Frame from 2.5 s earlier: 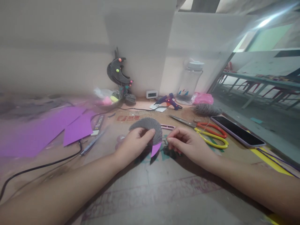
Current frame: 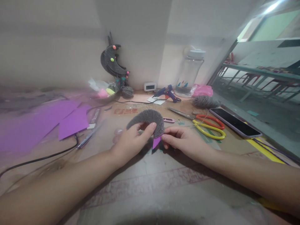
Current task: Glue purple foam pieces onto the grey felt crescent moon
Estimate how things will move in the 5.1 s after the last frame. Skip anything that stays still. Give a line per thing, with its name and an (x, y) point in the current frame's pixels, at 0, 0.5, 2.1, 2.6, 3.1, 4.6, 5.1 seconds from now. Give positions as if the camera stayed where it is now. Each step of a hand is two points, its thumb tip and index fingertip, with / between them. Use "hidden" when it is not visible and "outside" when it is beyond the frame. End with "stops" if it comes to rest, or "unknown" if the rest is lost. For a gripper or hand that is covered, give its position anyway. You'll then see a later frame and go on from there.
grey crescent moon with purple tip: (153, 117) (153, 118) (148, 116) hidden hidden (143, 115) (144, 115)
right hand: (160, 138)/(163, 145) (160, 134)/(167, 140) (166, 126)/(163, 140) (165, 130)/(162, 131) (162, 136)/(166, 140) (174, 115)/(173, 118) (165, 119)/(160, 115)

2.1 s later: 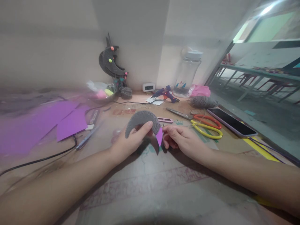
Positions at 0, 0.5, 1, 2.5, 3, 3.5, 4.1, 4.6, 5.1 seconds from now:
grey crescent moon with purple tip: (146, 117) hidden hidden (142, 116) (143, 116) (144, 115) (147, 119) (147, 123) (151, 131)
pink thread snips: (164, 120) (164, 120) (164, 120) (164, 120) (161, 119) (170, 105) (175, 126) (180, 123) (174, 137)
right hand: (164, 126)/(161, 140) (163, 130)/(160, 131) (160, 136)/(164, 140) (172, 116)/(171, 118) (163, 120)/(159, 116) (167, 111)/(168, 112) (162, 134)/(171, 140) (166, 127)/(171, 136) (163, 140)/(166, 143)

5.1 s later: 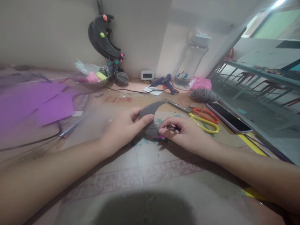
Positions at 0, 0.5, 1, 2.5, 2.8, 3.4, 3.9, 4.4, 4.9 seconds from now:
grey crescent moon with purple tip: (148, 121) (150, 121) (150, 122) (150, 122) (151, 124) (148, 118) (149, 119) (148, 114) (150, 120)
pink thread snips: (174, 129) (180, 126) (167, 125) (166, 121) (166, 122) (176, 124) (176, 130) (176, 130) (170, 122)
left hand: (154, 117)/(145, 125) (151, 113)/(149, 122) (151, 114)/(146, 124) (152, 113)/(148, 124) (152, 114)/(147, 126) (148, 109)/(142, 122) (150, 111)/(145, 122) (156, 119)/(153, 116) (153, 115)/(151, 122)
right hand: (159, 132)/(162, 135) (162, 126)/(166, 134) (164, 128)/(162, 122) (164, 125)/(164, 123) (164, 126)/(162, 124) (164, 128)/(164, 125) (164, 132)/(161, 132) (164, 131)/(161, 132) (169, 125)/(164, 119)

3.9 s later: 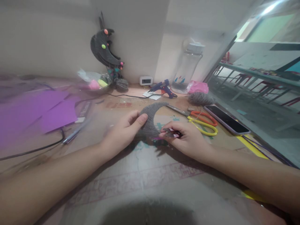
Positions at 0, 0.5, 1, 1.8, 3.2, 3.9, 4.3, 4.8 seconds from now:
grey crescent moon with purple tip: (148, 123) (147, 119) (149, 124) (149, 125) (150, 114) (146, 112) (149, 113) (150, 111)
pink thread snips: (174, 133) (174, 133) (169, 126) (165, 128) (164, 116) (163, 112) stops
left hand: (149, 116)/(144, 127) (154, 123)/(152, 121) (151, 120)/(150, 127) (152, 120)/(149, 127) (155, 120)/(151, 122) (154, 124)/(150, 130) (149, 119)/(145, 129) (151, 119)/(146, 132)
right hand: (163, 135)/(160, 136) (163, 135)/(161, 135) (168, 129)/(162, 123) (167, 130)/(162, 127) (167, 115)/(161, 104) (159, 125)/(165, 135) (162, 124)/(158, 124) (160, 127)/(161, 132)

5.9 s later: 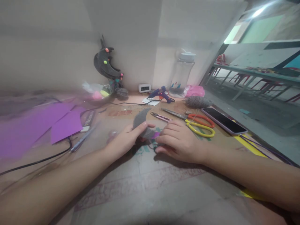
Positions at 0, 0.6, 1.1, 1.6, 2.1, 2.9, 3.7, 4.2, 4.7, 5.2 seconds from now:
grey crescent moon with purple tip: (141, 124) (140, 117) (138, 116) (135, 116) stops
blue hot glue gun: (161, 94) (161, 93) (163, 89) (183, 105) (178, 129) (177, 128) (177, 126) (179, 125) (178, 122) (169, 96)
left hand: (149, 123)/(154, 126) (148, 122)/(144, 127) (146, 119)/(141, 125) (143, 118)/(140, 121) stops
right hand: (157, 152)/(157, 144) (168, 102)/(168, 95) (162, 95)/(164, 94) (174, 113)/(174, 114) (169, 135)/(177, 135) (168, 135)/(177, 134) (168, 131)/(177, 132) (172, 130)/(178, 130) (170, 127)/(176, 126) (165, 102)/(167, 99)

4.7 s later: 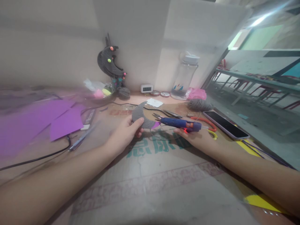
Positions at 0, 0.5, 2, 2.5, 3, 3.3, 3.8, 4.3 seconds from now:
grey crescent moon with purple tip: (138, 116) (138, 115) (139, 114) (140, 116) (141, 116) (139, 116) (135, 113) (143, 121)
blue hot glue gun: (181, 124) (172, 97) (163, 95) stops
left hand: (146, 119)/(142, 124) (147, 118)/(142, 123) (144, 117)/(142, 122) (146, 119)/(143, 126) (147, 119)/(144, 126) (149, 121)/(144, 131) (147, 119)/(143, 128) (151, 127)/(147, 111)
right hand: (172, 128)/(178, 128) (169, 104)/(170, 100) (181, 140)/(181, 141) (164, 120)/(166, 124) (161, 121)/(166, 128) (160, 122)/(166, 130) (157, 141)/(153, 141) (159, 144)/(158, 147)

